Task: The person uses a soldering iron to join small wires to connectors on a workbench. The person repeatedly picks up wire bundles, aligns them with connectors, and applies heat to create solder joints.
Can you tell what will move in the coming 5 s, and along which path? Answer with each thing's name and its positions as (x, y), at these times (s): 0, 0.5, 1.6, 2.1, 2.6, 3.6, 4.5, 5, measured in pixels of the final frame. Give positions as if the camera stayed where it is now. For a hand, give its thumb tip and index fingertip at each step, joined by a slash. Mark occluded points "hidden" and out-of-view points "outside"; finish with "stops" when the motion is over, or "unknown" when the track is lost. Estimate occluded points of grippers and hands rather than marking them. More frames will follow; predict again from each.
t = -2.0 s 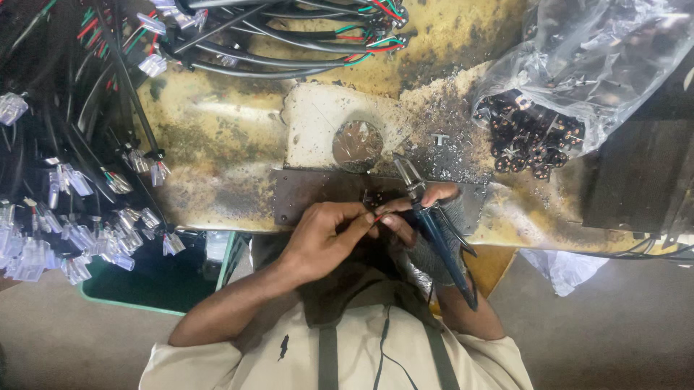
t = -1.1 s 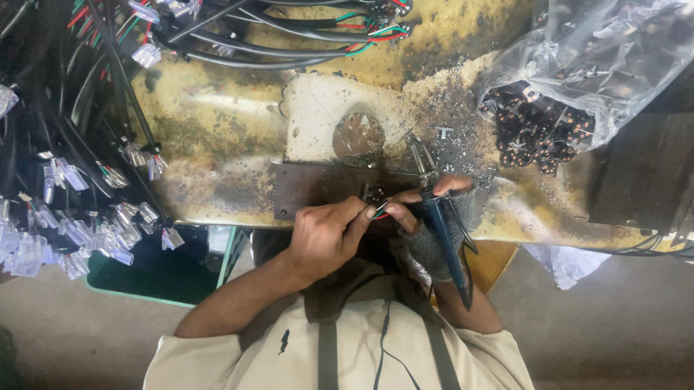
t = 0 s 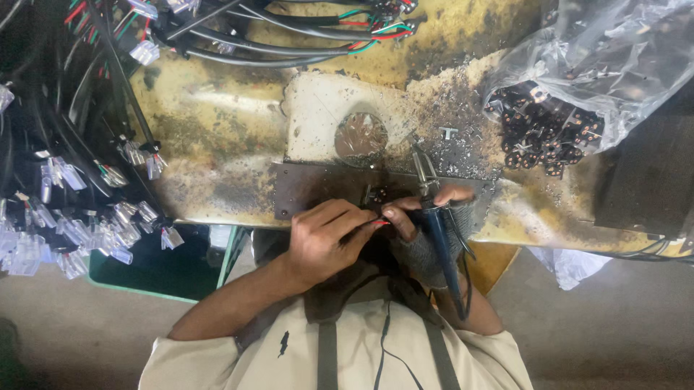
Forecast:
blue soldering iron: (434, 222) (412, 225) (440, 262) (437, 265) (422, 263) (436, 264) (409, 251) (408, 229)
black cable with coloured wires: (371, 222) (340, 171) (361, 210) (365, 210) (366, 210) (364, 208) stops
left hand: (378, 222)/(369, 219) (348, 168)/(339, 164) (369, 211)/(363, 200) (373, 213)/(366, 199) (371, 216)/(365, 203) (371, 212)/(364, 203) (370, 209)/(365, 200) (365, 217)/(360, 198)
right hand: (389, 210)/(388, 212) (383, 214)/(409, 207) (430, 239)/(438, 243) (427, 236)/(439, 231) (405, 246)/(414, 246) (424, 240)/(434, 238) (398, 246)/(385, 236) (384, 213)/(403, 213)

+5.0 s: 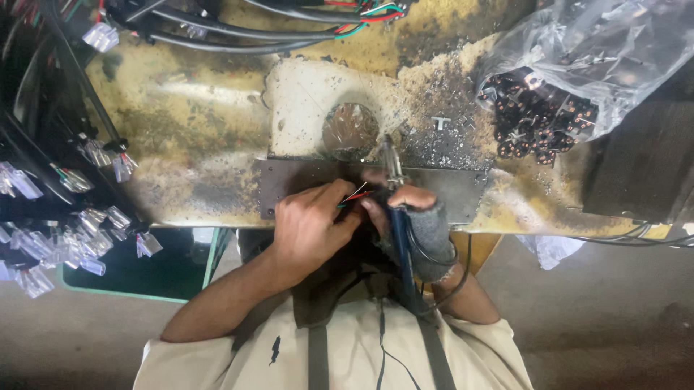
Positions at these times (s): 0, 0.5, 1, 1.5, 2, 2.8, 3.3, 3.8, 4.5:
blue soldering iron: (399, 221) (406, 226) (417, 214) (410, 216) (413, 220) (399, 221) (391, 226) (390, 220) (418, 218)
black cable with coloured wires: (349, 199) (354, 201) (359, 202) (333, 184) (338, 199) (352, 194) (350, 212) (346, 199) (346, 201)
small round black connector: (368, 194) (362, 196) (367, 199) (345, 182) (360, 212) (363, 189) (356, 191) (358, 193) (361, 196)
left hand: (354, 210)/(349, 190) (357, 206)/(354, 196) (358, 207)/(358, 196) (333, 175)/(326, 178) (352, 194)/(350, 189) (358, 195)/(363, 202) (355, 212)/(354, 214) (349, 201)/(344, 195) (347, 200)/(342, 198)
right hand: (374, 205)/(393, 204) (368, 206)/(387, 198) (373, 197)/(408, 187) (368, 196)/(400, 191) (365, 204)/(379, 198) (360, 205)/(389, 195) (357, 216)/(387, 200) (385, 195)/(374, 206) (373, 208)/(397, 194)

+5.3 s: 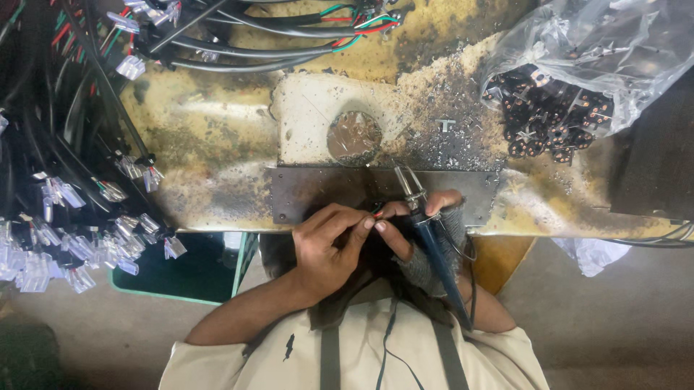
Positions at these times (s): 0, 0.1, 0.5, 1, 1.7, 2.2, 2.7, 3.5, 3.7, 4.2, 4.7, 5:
blue soldering iron: (426, 234) (427, 235) (430, 233) (430, 233) (406, 236) (406, 227) (409, 232) (423, 266) (432, 262) (442, 263) (433, 268) (450, 260)
black cable with coloured wires: (371, 217) (370, 218) (374, 216) (329, 175) (356, 208) (359, 219) (261, 236) stops
left hand: (370, 217)/(366, 217) (370, 217)/(366, 219) (373, 219)/(368, 219) (342, 167)/(330, 171) (360, 211)/(357, 209) (348, 216)/(357, 204) (344, 227)/(362, 201) (349, 229)/(361, 207) (358, 223)/(361, 206) (361, 225)/(365, 207) stops
right hand: (380, 224)/(419, 209) (381, 224)/(419, 209) (383, 222)/(427, 208) (392, 206)/(430, 203) (370, 220)/(385, 210) (371, 220)/(396, 215) (386, 232)/(399, 209) (397, 244)/(408, 239) (397, 243)/(407, 242) (421, 244)/(432, 242) (415, 245)/(423, 244) (424, 238)/(427, 239)

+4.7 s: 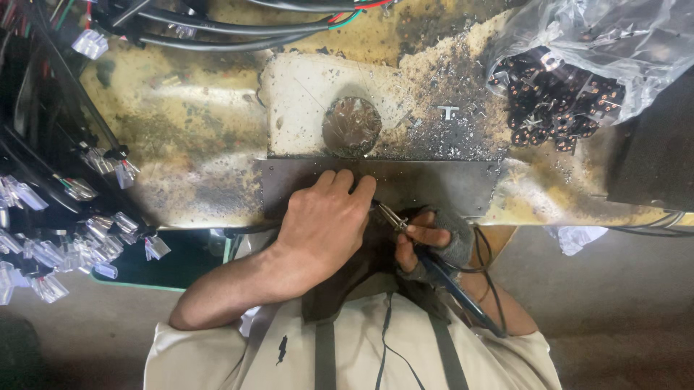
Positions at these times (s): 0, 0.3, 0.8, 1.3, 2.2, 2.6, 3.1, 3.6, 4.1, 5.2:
blue soldering iron: (427, 256) (443, 247) (438, 250) (430, 236) (468, 208) (446, 205) (474, 182) (417, 206) (411, 202) (438, 206)
black cable with coloured wires: (254, 230) (254, 230) (252, 228) (252, 229) (261, 224) (247, 225) (255, 224) (252, 227) (283, 226) (256, 59)
small round black connector: (374, 203) (376, 204) (374, 202) hidden hidden hidden hidden hidden (349, 205) (387, 1)
small round black connector: hidden hidden hidden hidden hidden hidden hidden (379, 191) (369, 190) (363, 184)
left hand: (354, 215)/(360, 192) (355, 214)/(360, 192) (355, 212)/(360, 192) (356, 214)/(358, 192) (357, 207)/(360, 191) (354, 203)/(356, 190) (357, 204)/(357, 190) (354, 210)/(354, 192) (306, 215)/(304, 187) (361, 219)/(354, 211)
right hand: (409, 233)/(417, 232) (417, 225)/(420, 226) (414, 223)/(421, 217) (409, 227)/(426, 212) (445, 176)/(472, 181) (452, 194)/(440, 175) (427, 175)/(472, 147) (378, 195)/(416, 185) (377, 191)/(411, 181) (390, 195)/(428, 180)

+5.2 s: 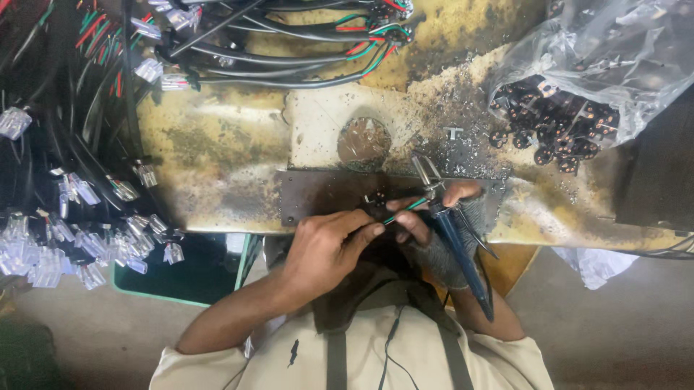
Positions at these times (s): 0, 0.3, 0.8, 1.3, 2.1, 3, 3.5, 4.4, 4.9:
blue soldering iron: (447, 225) (443, 219) (442, 219) (431, 229) (432, 228) (422, 276) (427, 278) (443, 273) (444, 271)
black cable with coloured wires: (380, 223) (375, 215) (371, 216) (353, 215) (343, 191) (361, 221) (365, 220) stops
left hand: (372, 234)/(366, 226) (376, 218)/(373, 209) (376, 220)/(371, 205) (368, 213)/(363, 206) (353, 188)/(348, 186) (371, 216)/(366, 209) stops
right hand: (401, 213)/(438, 199) (399, 211)/(432, 200) (398, 210)/(437, 190) (389, 212)/(412, 204) (390, 217)/(405, 211) (406, 255)/(418, 254) (421, 249)/(428, 257) (428, 249)/(432, 259) (424, 242)/(431, 246)

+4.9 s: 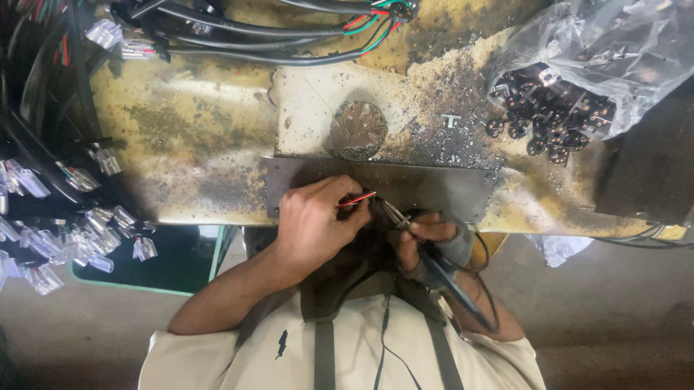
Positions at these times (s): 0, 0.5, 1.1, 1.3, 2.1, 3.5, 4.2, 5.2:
blue soldering iron: (427, 257) (405, 245) (401, 218) (401, 223) (416, 221) (397, 225) (404, 264) (412, 255)
left hand: (363, 203)/(355, 195) (364, 201)/(354, 196) (359, 202)/(350, 194) (359, 203)/(349, 196) (351, 189)/(349, 185) (346, 206)/(344, 201) (357, 205)/(349, 202) (359, 202)/(347, 201)
right hand: (408, 228)/(415, 232) (393, 237)/(382, 229) (377, 194)/(389, 197) (377, 200)/(400, 197) (378, 195)/(405, 189) (382, 206)/(381, 219) (393, 233)/(401, 241) (400, 229)/(404, 234)

